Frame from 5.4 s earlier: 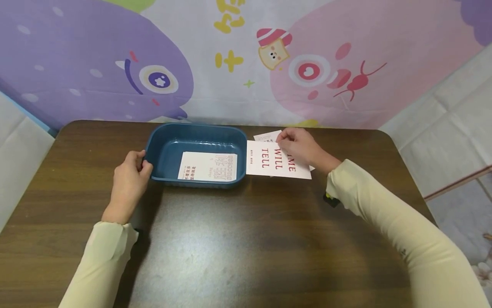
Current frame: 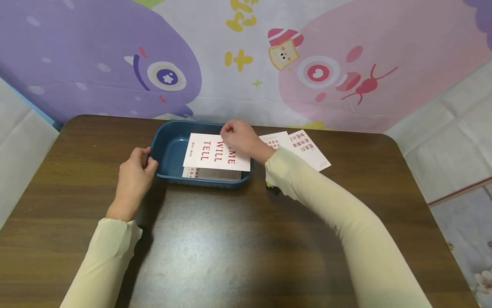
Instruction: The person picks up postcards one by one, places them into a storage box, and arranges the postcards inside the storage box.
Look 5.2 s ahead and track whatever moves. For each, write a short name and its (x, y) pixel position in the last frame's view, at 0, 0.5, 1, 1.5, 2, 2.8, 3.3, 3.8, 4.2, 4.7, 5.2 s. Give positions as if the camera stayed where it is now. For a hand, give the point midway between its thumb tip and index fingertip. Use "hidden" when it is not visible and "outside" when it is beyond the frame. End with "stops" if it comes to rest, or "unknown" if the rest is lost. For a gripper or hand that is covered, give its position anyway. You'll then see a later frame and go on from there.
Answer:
white postcard with red TIME WILL TELL lettering: (218, 151) (214, 153) (212, 157) (211, 159) (212, 164) stops
right hand: (221, 135) (218, 137) (216, 141) (216, 143) (215, 150) (214, 153) (214, 155) (214, 156) (216, 152) (222, 143) (243, 130)

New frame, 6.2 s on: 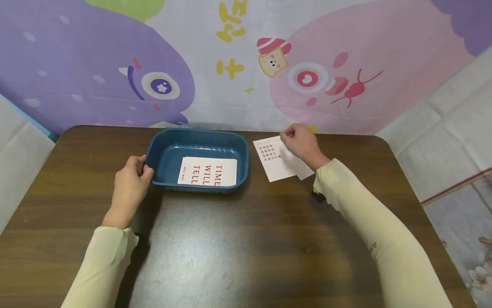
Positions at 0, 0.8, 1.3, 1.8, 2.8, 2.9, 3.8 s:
white postcard with three lines of large red Chinese text: (301, 167) (301, 167) (302, 155) (302, 156) (303, 153) (304, 152) (321, 148)
right hand: (280, 137) (301, 145) (301, 147) (298, 150) (305, 146) (307, 145) (321, 136)

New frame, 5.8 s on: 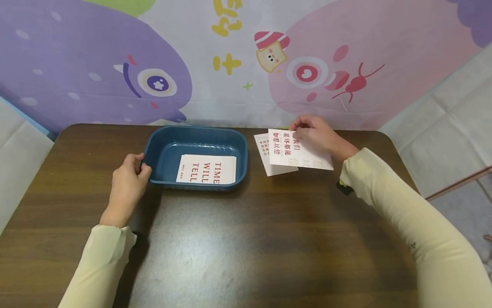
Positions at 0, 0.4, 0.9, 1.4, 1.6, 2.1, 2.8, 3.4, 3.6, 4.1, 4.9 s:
white postcard with three lines of large red Chinese text: (300, 149) (295, 147) (289, 146) (279, 146) (275, 147) (268, 145) (258, 146) (249, 145) (245, 145) (235, 147) (223, 146)
right hand: (287, 133) (284, 131) (277, 130) (268, 131) (264, 132) (257, 130) (248, 130) (240, 130) (237, 129) (227, 131) (217, 131)

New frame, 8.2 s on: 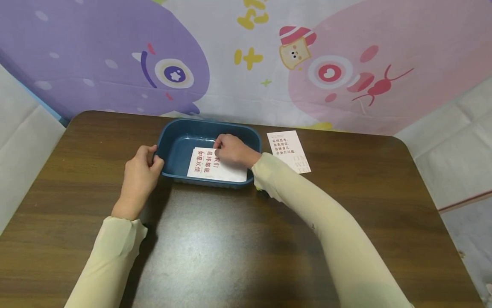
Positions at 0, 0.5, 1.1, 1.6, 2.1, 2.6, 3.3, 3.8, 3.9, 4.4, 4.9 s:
right hand: (215, 150) (214, 151) (214, 152) (213, 152) (214, 148) (219, 142) (232, 133) (245, 130) (248, 129) (264, 130) (277, 134)

